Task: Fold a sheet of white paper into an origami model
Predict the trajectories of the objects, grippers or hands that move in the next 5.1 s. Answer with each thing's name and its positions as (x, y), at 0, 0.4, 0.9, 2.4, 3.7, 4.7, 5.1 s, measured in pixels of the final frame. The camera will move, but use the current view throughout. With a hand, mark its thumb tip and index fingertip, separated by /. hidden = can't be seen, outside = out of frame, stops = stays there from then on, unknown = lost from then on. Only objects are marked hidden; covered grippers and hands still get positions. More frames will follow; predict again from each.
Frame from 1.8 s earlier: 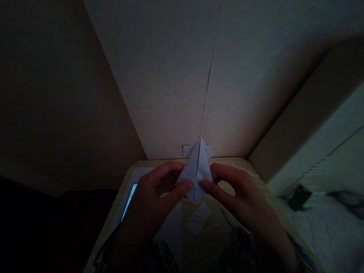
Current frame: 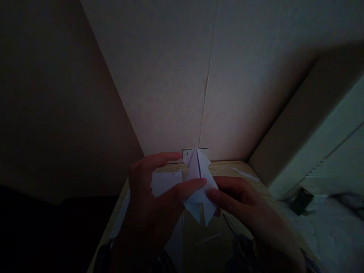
white origami paper model: (200, 185) (196, 194) (195, 203) (195, 194) (196, 171) (199, 175) (198, 174)
left hand: (179, 188)/(199, 182) (180, 188)/(200, 187) (194, 194)/(193, 187) (196, 192)/(202, 193) (188, 185)/(187, 182) (190, 187)/(196, 184) (191, 188)/(197, 183)
right hand: (198, 191)/(200, 210) (203, 186)/(207, 211) (205, 189)/(208, 192) (207, 190)/(209, 194) (224, 188)/(210, 194) (208, 187)/(207, 184) (206, 191)/(206, 183)

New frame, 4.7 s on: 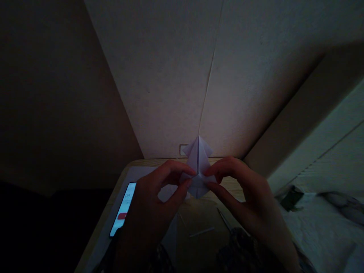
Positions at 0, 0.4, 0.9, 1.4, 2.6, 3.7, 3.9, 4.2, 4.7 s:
white origami paper model: (198, 168) (197, 168) (195, 170) (196, 166) (198, 165) (195, 189) (194, 190) (197, 192) (202, 198)
left hand: (187, 181)/(195, 178) (189, 181)/(195, 177) (188, 179)/(193, 177) (188, 186)/(195, 170) (191, 183)/(194, 174) (196, 185)/(197, 189) (194, 187)/(198, 187) (195, 188)/(200, 189) (193, 189)/(206, 196)
right hand: (206, 181)/(205, 178) (204, 185)/(204, 177) (202, 188)/(201, 179) (204, 182)/(204, 172) (206, 194)/(202, 170) (209, 185)/(210, 185) (213, 185)/(211, 192) (215, 184)/(212, 192) (215, 186)/(214, 190)

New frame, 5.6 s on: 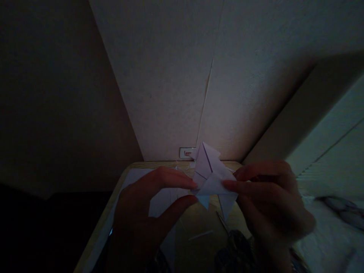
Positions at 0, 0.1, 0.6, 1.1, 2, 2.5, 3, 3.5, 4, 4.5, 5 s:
white origami paper model: (212, 177) (209, 171) (209, 164) (206, 161) (203, 159) (203, 160) (201, 162) (201, 162) (203, 161) (203, 161) (201, 164)
left hand: (189, 190)/(197, 188) (186, 188)/(194, 186) (179, 181)/(188, 187) (181, 179)/(186, 177) (179, 177)/(183, 178) (182, 178)/(185, 175) (180, 178)/(183, 177) (180, 179)/(183, 179) (182, 179)/(187, 172) (179, 179)/(185, 169) (180, 181)/(188, 176)
right hand: (223, 182)/(220, 188) (232, 180)/(225, 183) (212, 185)/(225, 160) (209, 187)/(219, 154) (208, 181)/(214, 161) (207, 180)/(214, 161) (206, 184)/(212, 172) stops

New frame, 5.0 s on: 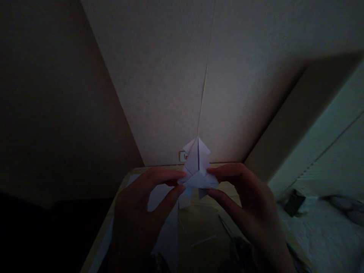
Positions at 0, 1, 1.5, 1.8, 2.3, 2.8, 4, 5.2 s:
white origami paper model: (198, 168) (198, 178) (201, 188) (200, 176) (197, 166) (201, 166) (192, 191) (185, 186)
left hand: (179, 186)/(185, 180) (177, 183)/(187, 183) (178, 184)/(185, 188) (178, 185)/(184, 180) (183, 186)/(182, 182) (185, 184)/(189, 181) (193, 191)/(193, 175) (186, 178)/(176, 177)
right hand: (203, 188)/(208, 174) (213, 184)/(208, 174) (215, 184)/(208, 186) (214, 185)/(209, 182) (208, 189)/(204, 183) (211, 186)/(216, 178) (217, 180)/(206, 181) (202, 212)/(193, 193)

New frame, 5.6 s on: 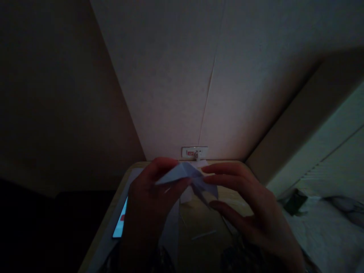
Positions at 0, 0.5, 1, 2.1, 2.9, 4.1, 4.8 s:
white origami paper model: (191, 179) (185, 189) (189, 181) (195, 195) (190, 178) (197, 182) (197, 186)
left hand: (191, 177)/(181, 174) (181, 182)/(187, 180) (189, 179)/(181, 178) unknown
right hand: (211, 200)/(202, 181) (214, 185)/(206, 175) (219, 191)/(215, 180) (218, 216)/(212, 200) (214, 195)/(214, 180) (224, 193)/(217, 193) (221, 189)/(221, 194)

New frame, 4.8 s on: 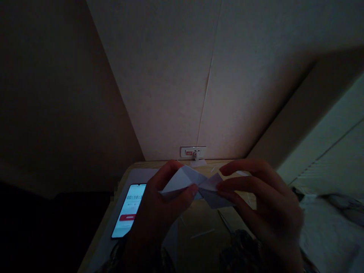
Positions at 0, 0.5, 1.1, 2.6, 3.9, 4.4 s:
left hand: (198, 186)/(189, 178) (197, 184)/(189, 180) (199, 184)/(190, 182) (207, 187)/(192, 185) (204, 187)/(187, 179) (203, 187)/(188, 181)

